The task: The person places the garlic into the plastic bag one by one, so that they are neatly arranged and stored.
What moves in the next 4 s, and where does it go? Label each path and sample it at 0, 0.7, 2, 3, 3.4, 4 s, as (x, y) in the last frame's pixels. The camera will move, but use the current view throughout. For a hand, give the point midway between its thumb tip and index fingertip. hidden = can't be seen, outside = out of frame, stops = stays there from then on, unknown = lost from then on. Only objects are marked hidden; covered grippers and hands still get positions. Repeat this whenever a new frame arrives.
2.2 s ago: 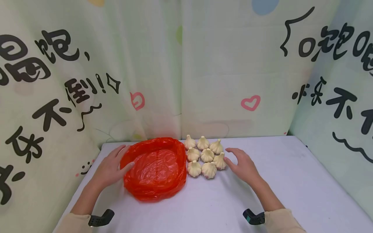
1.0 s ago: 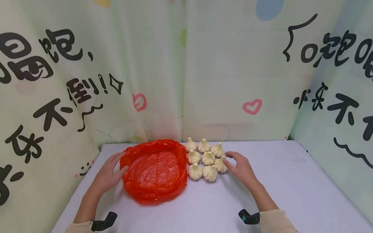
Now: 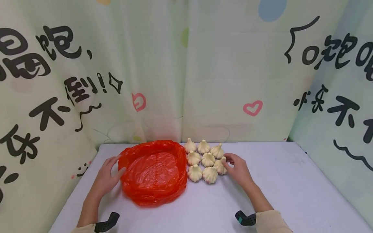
white garlic bulb: (220, 166) (221, 165) (205, 157) (182, 160) (175, 162) (172, 166)
right hand: (227, 158) (228, 157) (212, 147) (188, 151) (182, 154) (178, 159)

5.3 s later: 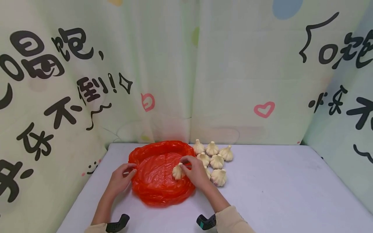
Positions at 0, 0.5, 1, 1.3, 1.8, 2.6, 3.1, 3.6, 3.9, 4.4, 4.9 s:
right hand: (185, 162) (189, 160) (200, 156) (207, 155) (218, 157) (226, 166) (226, 168) (227, 170) (227, 170) (228, 169) (229, 167)

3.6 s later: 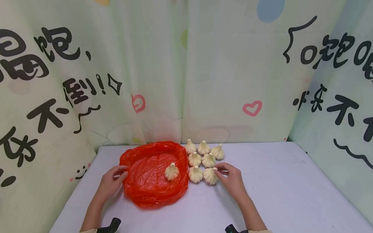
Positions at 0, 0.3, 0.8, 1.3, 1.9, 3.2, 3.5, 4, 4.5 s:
white garlic bulb: (210, 176) (211, 176) (212, 175) (213, 172) (212, 170) (209, 166) (208, 163) (204, 161) (198, 159)
right hand: (219, 168) (219, 168) (220, 167) (221, 165) (221, 164) (218, 159) (217, 157) (212, 154) (208, 152)

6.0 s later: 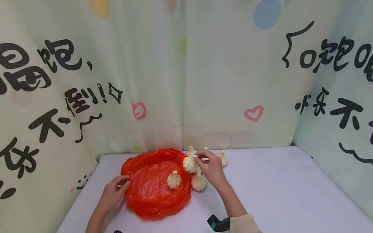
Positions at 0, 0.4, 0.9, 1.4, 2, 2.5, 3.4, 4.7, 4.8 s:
white garlic bulb: (190, 164) (189, 163) (186, 162) (183, 161) (180, 162) (178, 162) (176, 164) (175, 168) (175, 168)
right hand: (199, 156) (197, 154) (194, 154) (190, 153) (188, 154) (186, 153) (183, 155) stops

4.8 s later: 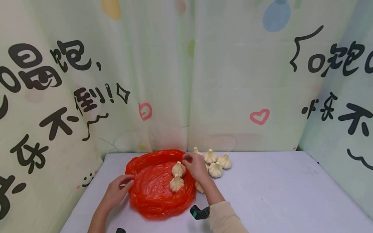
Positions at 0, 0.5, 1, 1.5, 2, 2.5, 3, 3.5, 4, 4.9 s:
white garlic bulb: (199, 187) (199, 187) (199, 187) (199, 187) (199, 187) (199, 187) (202, 184) (202, 184) (202, 182) (201, 179)
right hand: (188, 158) (190, 157) (196, 159) (200, 166) (204, 169) (206, 173) (206, 175) (207, 175) (208, 173) (207, 170)

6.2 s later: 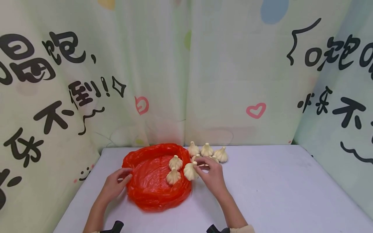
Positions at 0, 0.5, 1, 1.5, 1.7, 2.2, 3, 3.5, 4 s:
white garlic bulb: (191, 171) (188, 170) (186, 169) (183, 167) (181, 166) (177, 165) (169, 165) (165, 168) (163, 171)
right hand: (198, 162) (196, 161) (193, 160) (190, 158) (188, 157) (185, 156) (177, 156) (172, 158) (169, 161)

